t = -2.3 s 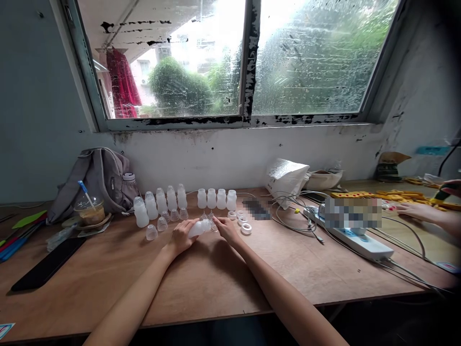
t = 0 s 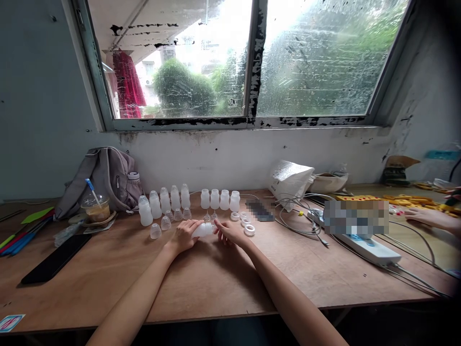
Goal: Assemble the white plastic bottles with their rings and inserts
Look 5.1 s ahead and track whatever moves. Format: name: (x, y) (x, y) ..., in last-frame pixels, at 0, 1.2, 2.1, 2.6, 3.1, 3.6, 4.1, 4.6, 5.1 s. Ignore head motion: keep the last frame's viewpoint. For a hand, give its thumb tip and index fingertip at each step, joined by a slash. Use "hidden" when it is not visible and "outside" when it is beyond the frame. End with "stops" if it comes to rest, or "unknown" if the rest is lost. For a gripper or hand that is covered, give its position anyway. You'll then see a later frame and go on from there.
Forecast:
white plastic baby bottle: (201, 231) (203, 231) (210, 221) (216, 216) (215, 220) (216, 225) (214, 228) (199, 229) (199, 226)
white ring with fitted nipple: (212, 229) (213, 230) (200, 210) (205, 209) (201, 217) (203, 226) (202, 227) (195, 217) (199, 218)
clear dome cap: (156, 232) (156, 232) (156, 232) (173, 225) (193, 217) (196, 225) (197, 227) (194, 211) (199, 212)
left hand: (197, 235)/(204, 222) (201, 237)/(208, 222) (199, 222)/(197, 216) (166, 220)/(159, 218) (195, 221)/(194, 212) (199, 228)/(200, 222) (199, 227)/(200, 221) (198, 221)/(201, 220) (206, 233)/(202, 220)
right hand: (213, 222)/(214, 231) (211, 224)/(213, 231) (214, 222)/(213, 219) (224, 214)/(224, 214) (224, 213)/(222, 217) (223, 219)/(222, 219) (223, 222)/(222, 221) (200, 236)/(200, 221) (206, 226)/(205, 207)

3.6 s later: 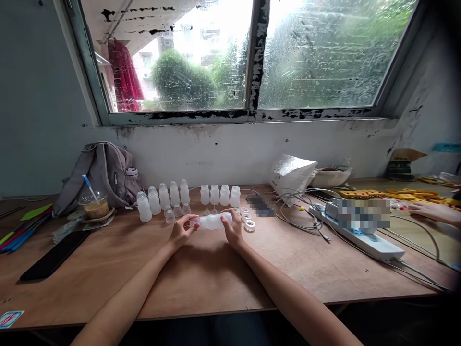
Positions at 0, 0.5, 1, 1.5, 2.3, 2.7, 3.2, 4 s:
white plastic baby bottle: (215, 221) (213, 224) (198, 225) (199, 222) (195, 194) stops
white ring with fitted nipple: (202, 222) (201, 224) (194, 213) (198, 214) hidden hidden hidden hidden
clear dome cap: (195, 222) (195, 223) (192, 207) (198, 208) (197, 182) stops
right hand: (222, 216)/(222, 215) (223, 218)/(221, 218) (199, 233)/(199, 218) (206, 222)/(205, 203) (194, 186)/(198, 180) stops

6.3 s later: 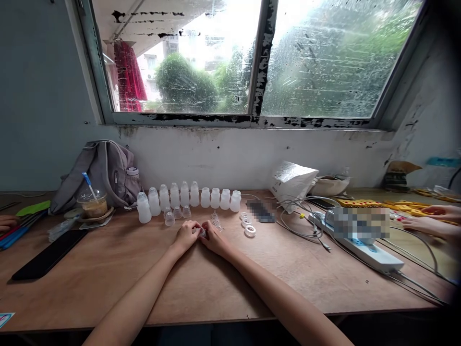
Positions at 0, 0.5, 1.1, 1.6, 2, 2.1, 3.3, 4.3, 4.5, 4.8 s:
white screw ring: (202, 231) (203, 232) (207, 231) (208, 230) (205, 231) (203, 230) (193, 219) (194, 219) stops
clear silicone nipple: (199, 233) (203, 233) (207, 231) (209, 228) (205, 230) (201, 229) (189, 219) (190, 219) stops
white plastic baby bottle: (205, 198) (205, 198) (205, 198) (205, 198) (205, 198) (205, 198) (209, 217) (210, 222) stops
left hand: (201, 228)/(201, 229) (201, 223)/(204, 225) (204, 228)/(209, 228) (205, 225)/(207, 223) (206, 225)/(204, 221) (202, 222)/(202, 221) (191, 215)/(191, 218) (191, 214)/(193, 219) (192, 214)/(194, 218) (194, 215)/(195, 218)
right hand: (202, 237)/(202, 229) (208, 231)/(206, 229) (209, 229)/(211, 228) (212, 229)/(210, 224) (211, 231)/(206, 222) (212, 230)/(207, 219) (210, 210)/(209, 204) (208, 230)/(212, 216) (207, 232)/(210, 219) (209, 232)/(208, 217)

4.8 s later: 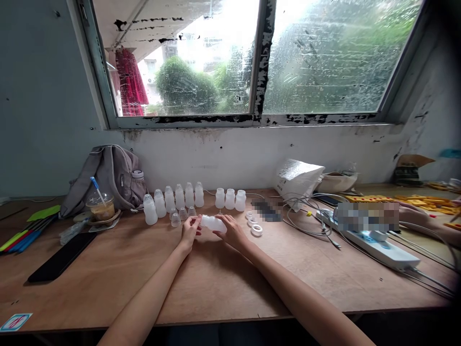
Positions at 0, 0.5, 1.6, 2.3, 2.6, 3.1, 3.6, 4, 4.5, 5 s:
white screw ring: (203, 221) (202, 223) (204, 223) (205, 222) (206, 222) (206, 219) (204, 222) (206, 223) (211, 212) (209, 216)
clear silicone nipple: (199, 220) hidden hidden (200, 221) (202, 219) (203, 215) (205, 211) (207, 209) (209, 205) (204, 213)
clear dome cap: (176, 220) (176, 220) (176, 220) (176, 220) (176, 220) (176, 220) (176, 220) (176, 220) (175, 218) (189, 214)
left hand: (201, 216)/(201, 219) (200, 216)/(200, 225) (202, 218)/(202, 218) (202, 217)/(200, 214) (204, 219)/(204, 216) (204, 219)/(203, 213) (203, 218)/(201, 215) (204, 218)/(198, 215) (186, 217)/(179, 208) (192, 218)/(186, 208)
right hand: (215, 232)/(214, 218) (214, 232)/(212, 218) (215, 234)/(214, 220) (214, 234)/(214, 219) (215, 228)/(213, 226) (215, 224)/(213, 225) (212, 230)/(213, 225) (213, 228)/(210, 230) (218, 221)/(219, 221) (222, 220)/(224, 217)

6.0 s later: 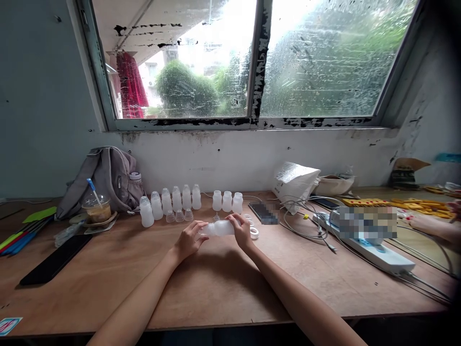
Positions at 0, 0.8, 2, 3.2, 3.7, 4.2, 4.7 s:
white screw ring: (210, 229) (210, 228) (205, 219) hidden hidden hidden hidden
white plastic baby bottle: (223, 228) (222, 228) (205, 230) (205, 201) stops
clear dome cap: (205, 230) (206, 229) (204, 213) (205, 189) stops
left hand: (207, 237)/(209, 225) (209, 235)/(209, 222) (203, 226)/(206, 222) (190, 227)/(190, 217) stops
right hand: (231, 216)/(227, 221) (229, 217)/(225, 222) (204, 239)/(207, 226) (203, 193)/(205, 186) (204, 192)/(204, 185) (205, 191)/(205, 182) (213, 201)/(209, 197)

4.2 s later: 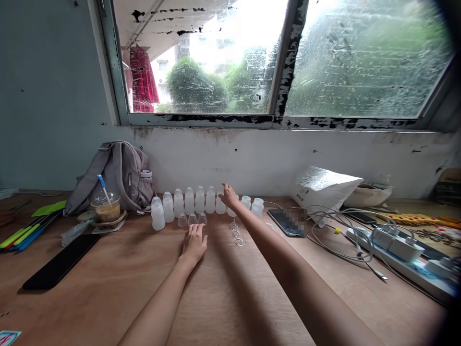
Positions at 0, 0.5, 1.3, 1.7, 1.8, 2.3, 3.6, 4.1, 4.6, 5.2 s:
white screw ring: hidden hidden (281, 254) (272, 260) (270, 260) (253, 234) (244, 250) (247, 250) (252, 242) (267, 235)
clear silicone nipple: (240, 241) (240, 241) (240, 241) (240, 241) (240, 240) (230, 245) (233, 244) (237, 242) (240, 235) (254, 231)
left hand: (205, 235)/(206, 225) (207, 237)/(207, 227) (216, 243)/(218, 236) (243, 243)/(238, 237) (246, 243)/(241, 238) (234, 248)/(232, 241) (232, 237)/(235, 238) (235, 248)/(241, 241) (224, 236)/(227, 232) (238, 205)/(238, 197)
right hand: (221, 195)/(222, 185) (232, 208)/(228, 202) (269, 243)/(274, 243) (263, 258)/(259, 247) (267, 264)/(260, 248) (247, 236)/(246, 227) (239, 242)/(240, 241) (243, 242)/(243, 238) (245, 240)/(242, 234) (259, 228)/(253, 229)

